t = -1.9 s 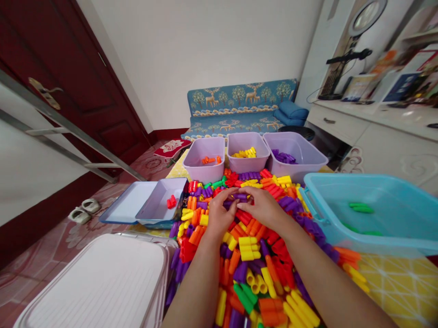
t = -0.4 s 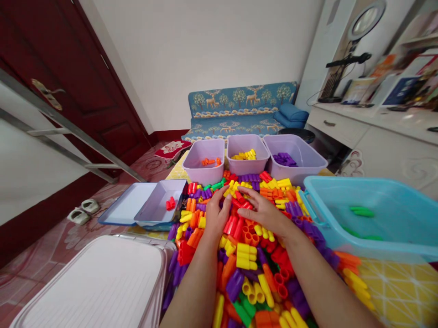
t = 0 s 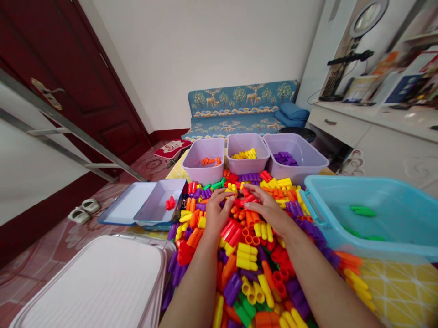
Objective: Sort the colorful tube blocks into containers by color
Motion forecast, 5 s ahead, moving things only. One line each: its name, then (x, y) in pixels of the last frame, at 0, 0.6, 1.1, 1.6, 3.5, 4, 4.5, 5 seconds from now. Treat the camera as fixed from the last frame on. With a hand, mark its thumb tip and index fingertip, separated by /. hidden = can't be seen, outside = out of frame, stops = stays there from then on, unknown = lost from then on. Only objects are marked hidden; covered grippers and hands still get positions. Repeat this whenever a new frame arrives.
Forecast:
red tube block: (248, 200) (254, 192) (236, 201) (233, 198) (165, 199) stops
left hand: (233, 197)/(236, 195) (228, 195)/(228, 191) (225, 195)/(222, 187) (232, 196)/(230, 188) unknown
right hand: (244, 204)/(242, 186) (250, 195)/(252, 182) (238, 208)/(233, 208) (241, 203)/(235, 198) (250, 196)/(245, 193) (246, 208)/(242, 187) (242, 202)/(240, 186) (248, 196)/(244, 187)

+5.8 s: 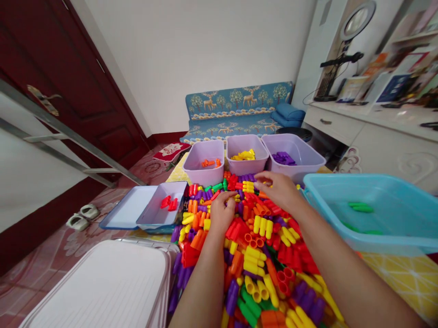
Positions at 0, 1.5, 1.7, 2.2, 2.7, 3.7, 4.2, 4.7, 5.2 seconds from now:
red tube block: hidden (238, 191) (237, 192) (188, 191) (171, 220) stops
red tube block: hidden hidden hidden hidden hidden (235, 192) (230, 188) (223, 187) (183, 190)
left hand: (230, 200)/(239, 195) (240, 196)/(233, 184) (239, 195)/(234, 187) (192, 194)/(177, 189) (219, 198)/(213, 183) (237, 196)/(232, 186) (231, 192)/(223, 184) (225, 190)/(218, 181) (199, 193)/(177, 187)
right hand: (256, 183)/(255, 176) (247, 201)/(243, 192) (249, 200)/(245, 193) (254, 195)/(252, 191) (254, 197)/(251, 191) (254, 194)/(253, 189) stops

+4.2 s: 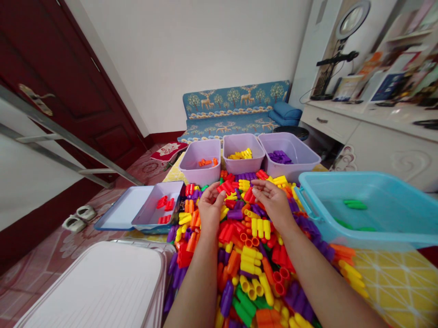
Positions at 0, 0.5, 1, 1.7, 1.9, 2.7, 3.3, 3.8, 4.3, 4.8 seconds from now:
red tube block: (226, 188) (219, 186) (179, 190) (164, 195) (164, 195) (165, 204) stops
red tube block: (250, 195) (248, 191) (248, 192) (248, 192) (248, 193) (247, 192) (234, 189) hidden hidden hidden
left hand: (226, 191)/(219, 183) (220, 189)/(214, 180) (195, 192)/(173, 187) (187, 195)/(157, 199) (188, 195)/(158, 198) (218, 190)/(217, 182) (233, 194)/(229, 189) (177, 193)/(183, 190) (228, 203)/(230, 197) (230, 210)/(238, 195)
right hand: (252, 190)/(252, 183) (252, 192)/(249, 182) (251, 191)/(250, 185) (251, 192)/(249, 186) (251, 192)/(249, 186) (251, 192)/(249, 186) (247, 196)/(246, 186) (248, 194)/(247, 188) (261, 209)/(262, 205) (248, 213)/(249, 198)

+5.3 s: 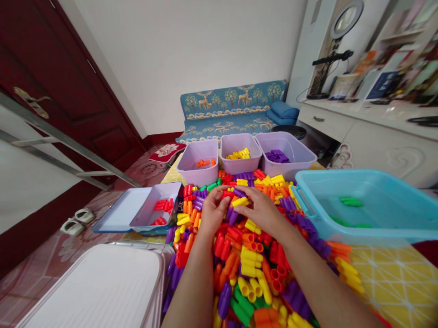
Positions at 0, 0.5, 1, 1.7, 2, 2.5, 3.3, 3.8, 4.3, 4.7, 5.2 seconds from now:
red tube block: (228, 194) (232, 195) (239, 194) (244, 203) (231, 196) hidden hidden hidden hidden hidden hidden
purple tube block: hidden hidden hidden hidden hidden hidden (245, 212) (243, 215) (294, 157) hidden hidden
left hand: (232, 197)/(230, 188) (233, 195)/(232, 185) (234, 196)/(234, 189) (234, 195)/(235, 195) (225, 192)/(223, 189) (182, 190)/(166, 188) (238, 211)/(241, 196) (236, 209)/(241, 197) (238, 208)/(241, 196) (240, 210)/(241, 195) (237, 209)/(239, 193)
right hand: (237, 206)/(234, 187) (240, 200)/(237, 193) (239, 198)/(238, 193) (246, 203)/(244, 200) (242, 202)/(238, 192) (239, 213)/(227, 202) (247, 212)/(243, 209) (247, 219)/(240, 215) (265, 180)/(269, 166) (250, 201)/(252, 186) (243, 209)/(233, 192)

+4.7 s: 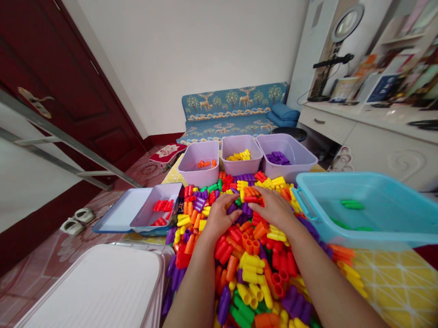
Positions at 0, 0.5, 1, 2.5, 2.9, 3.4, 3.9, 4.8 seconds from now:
purple tube block: hidden hidden (237, 208) (273, 151) (275, 157) hidden hidden hidden
left hand: (240, 211)/(242, 196) (238, 211)/(240, 194) (232, 199)/(230, 198) (229, 197)/(230, 195) (223, 199)/(222, 204) (240, 210)/(242, 201) (235, 203)/(234, 194) (217, 200)/(213, 197)
right hand: (251, 203)/(253, 187) (244, 210)/(234, 193) (243, 210)/(240, 199) (273, 176)/(279, 159) (266, 201)/(260, 193) (259, 209)/(248, 197) (245, 206)/(237, 193) (250, 202)/(245, 197)

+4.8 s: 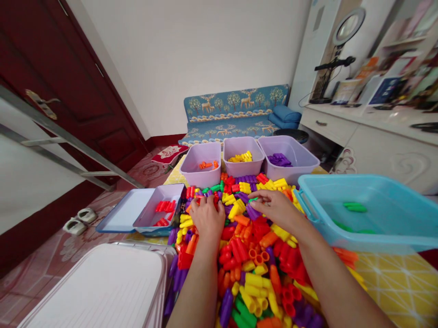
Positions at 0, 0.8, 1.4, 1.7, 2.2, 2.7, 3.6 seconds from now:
purple tube block: (253, 211) (261, 206) (260, 184) (254, 144) hidden hidden hidden
left hand: (219, 201)/(215, 198) (238, 207)/(238, 199) (235, 201)/(235, 192) (228, 201)/(230, 194) (238, 218)/(244, 201) (232, 200)/(231, 192) (234, 200)/(234, 193)
right hand: (252, 203)/(247, 199) (260, 202)/(255, 197) (265, 187)/(263, 177) (267, 189)/(265, 179) (257, 224)/(248, 204) (243, 213)/(235, 190) (240, 211)/(231, 193)

